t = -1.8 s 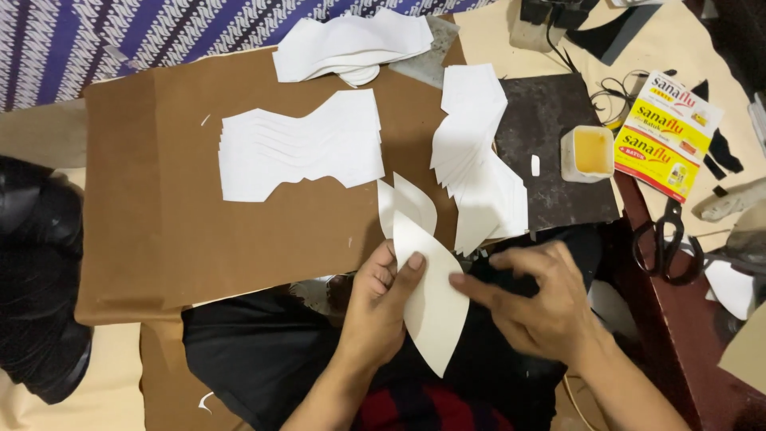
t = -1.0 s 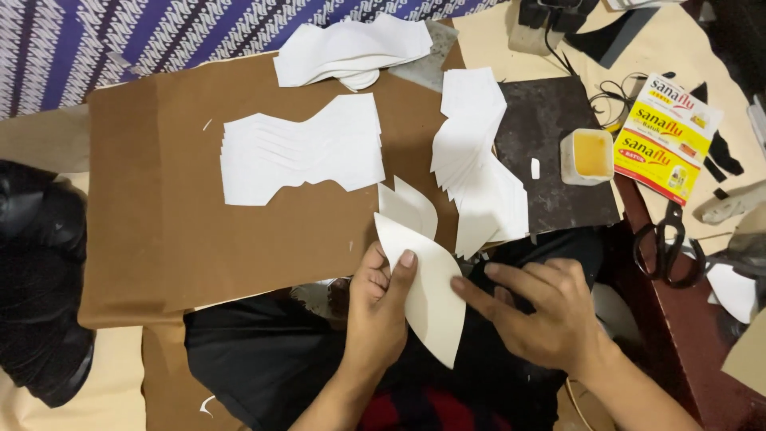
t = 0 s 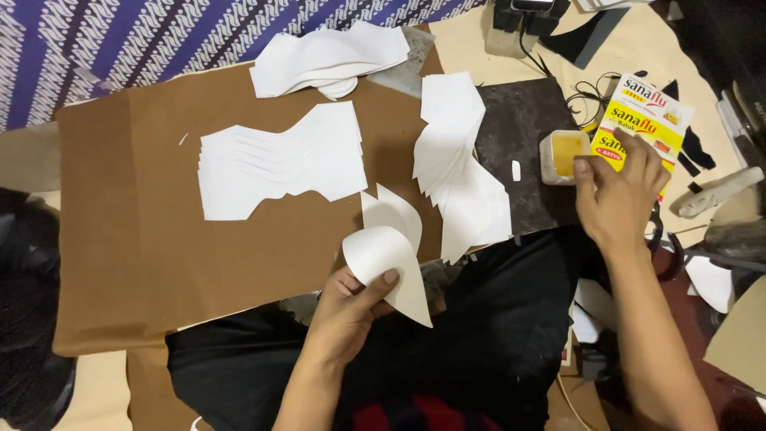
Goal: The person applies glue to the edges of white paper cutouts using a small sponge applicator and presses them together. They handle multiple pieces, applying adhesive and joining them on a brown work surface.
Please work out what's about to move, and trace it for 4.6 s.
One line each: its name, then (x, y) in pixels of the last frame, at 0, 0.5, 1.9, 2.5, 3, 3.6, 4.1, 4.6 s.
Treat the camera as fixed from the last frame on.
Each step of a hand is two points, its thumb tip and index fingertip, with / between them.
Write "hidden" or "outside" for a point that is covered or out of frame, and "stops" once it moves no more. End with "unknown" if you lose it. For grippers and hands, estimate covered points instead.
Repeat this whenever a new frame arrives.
white leaf-shaped cutout: (389, 266) (400, 272) (399, 278) (399, 264) stops
left hand: (393, 273)/(397, 254) (407, 283)/(409, 267) (408, 287)/(401, 252) (401, 280)/(402, 252) (399, 292)/(398, 259) (407, 289)/(407, 262) stops
right hand: (581, 162)/(583, 164) (549, 212)/(558, 215) (463, 312)/(429, 293) (442, 317)/(439, 273) (456, 331)/(430, 290) (462, 297)/(421, 280) (452, 324)/(435, 332) (475, 297)/(461, 309)

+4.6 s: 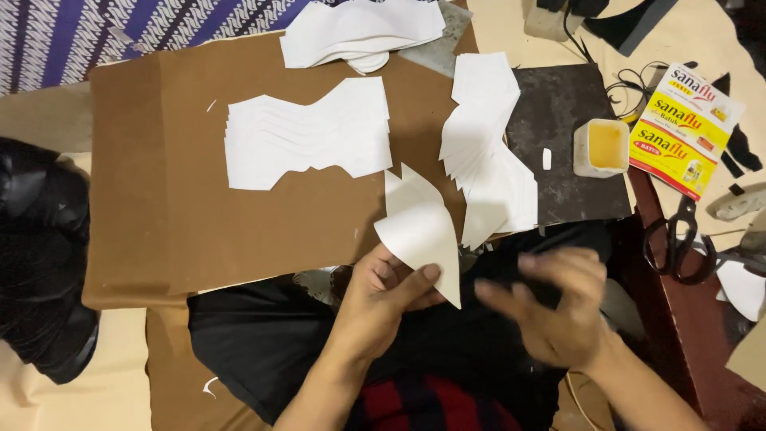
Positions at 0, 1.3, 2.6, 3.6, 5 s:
white leaf-shaped cutout: (424, 242) (388, 220) stops
white leaf-shaped cutout: hidden hidden (442, 247) (428, 265) (449, 313)
left hand: (434, 268)/(435, 237) (387, 222)/(369, 197) (445, 235)/(439, 218) (424, 244)/(427, 228) (450, 287)/(457, 277)
right hand: (503, 282)/(489, 292) (522, 261)/(526, 228) (550, 186)/(584, 155) (593, 184)/(606, 170) (503, 259)/(474, 248)

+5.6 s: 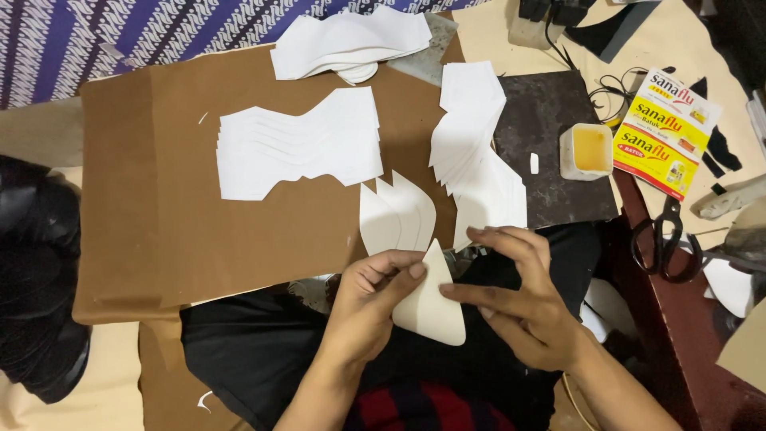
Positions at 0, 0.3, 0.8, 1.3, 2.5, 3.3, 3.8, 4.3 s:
white leaf-shaped cutout: (431, 305) (424, 302) (425, 312) (434, 310) (423, 282) (424, 295) (423, 288) (414, 245)
left hand: (420, 268)/(427, 259) (411, 256)/(419, 249) (432, 292)/(442, 279) (437, 297)/(446, 286) (437, 295)/(441, 278) (438, 300)/(445, 282) (436, 289)/(439, 277) (421, 264)/(419, 240)
right hand: (487, 294)/(447, 291) (487, 329)/(451, 298) (466, 334)/(446, 277) (494, 284)/(469, 266) (458, 311)/(461, 265) (492, 278)/(458, 275) (497, 291)/(458, 283) (562, 179)/(589, 157)

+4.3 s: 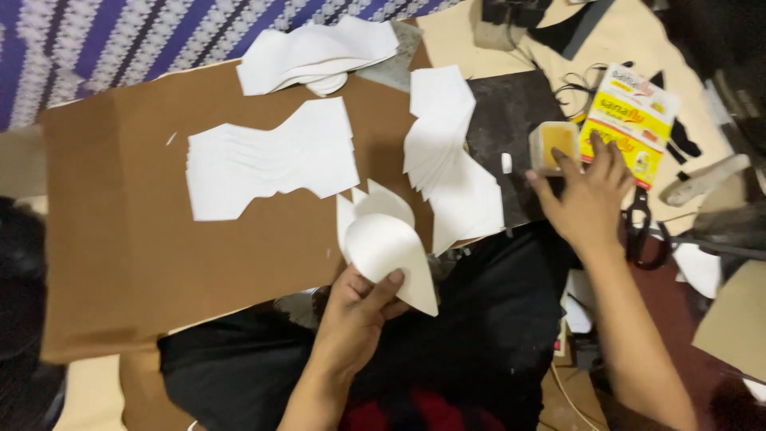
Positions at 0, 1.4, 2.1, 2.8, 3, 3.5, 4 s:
white leaf-shaped cutout: (390, 255) (420, 275) (406, 253) (399, 252) (403, 255) (330, 241) (337, 244)
left hand: (398, 274)/(396, 249) (429, 304)/(426, 264) (415, 275)/(414, 248) (409, 273)/(407, 243) (419, 291)/(414, 249) (318, 245)/(325, 227) (329, 243)/(319, 215)
right hand: (532, 177)/(557, 154) (485, 298)/(468, 265) (473, 298)/(439, 281) (458, 310)/(430, 326) (471, 287)/(467, 290) (506, 294)/(495, 291) (491, 279)/(487, 261)

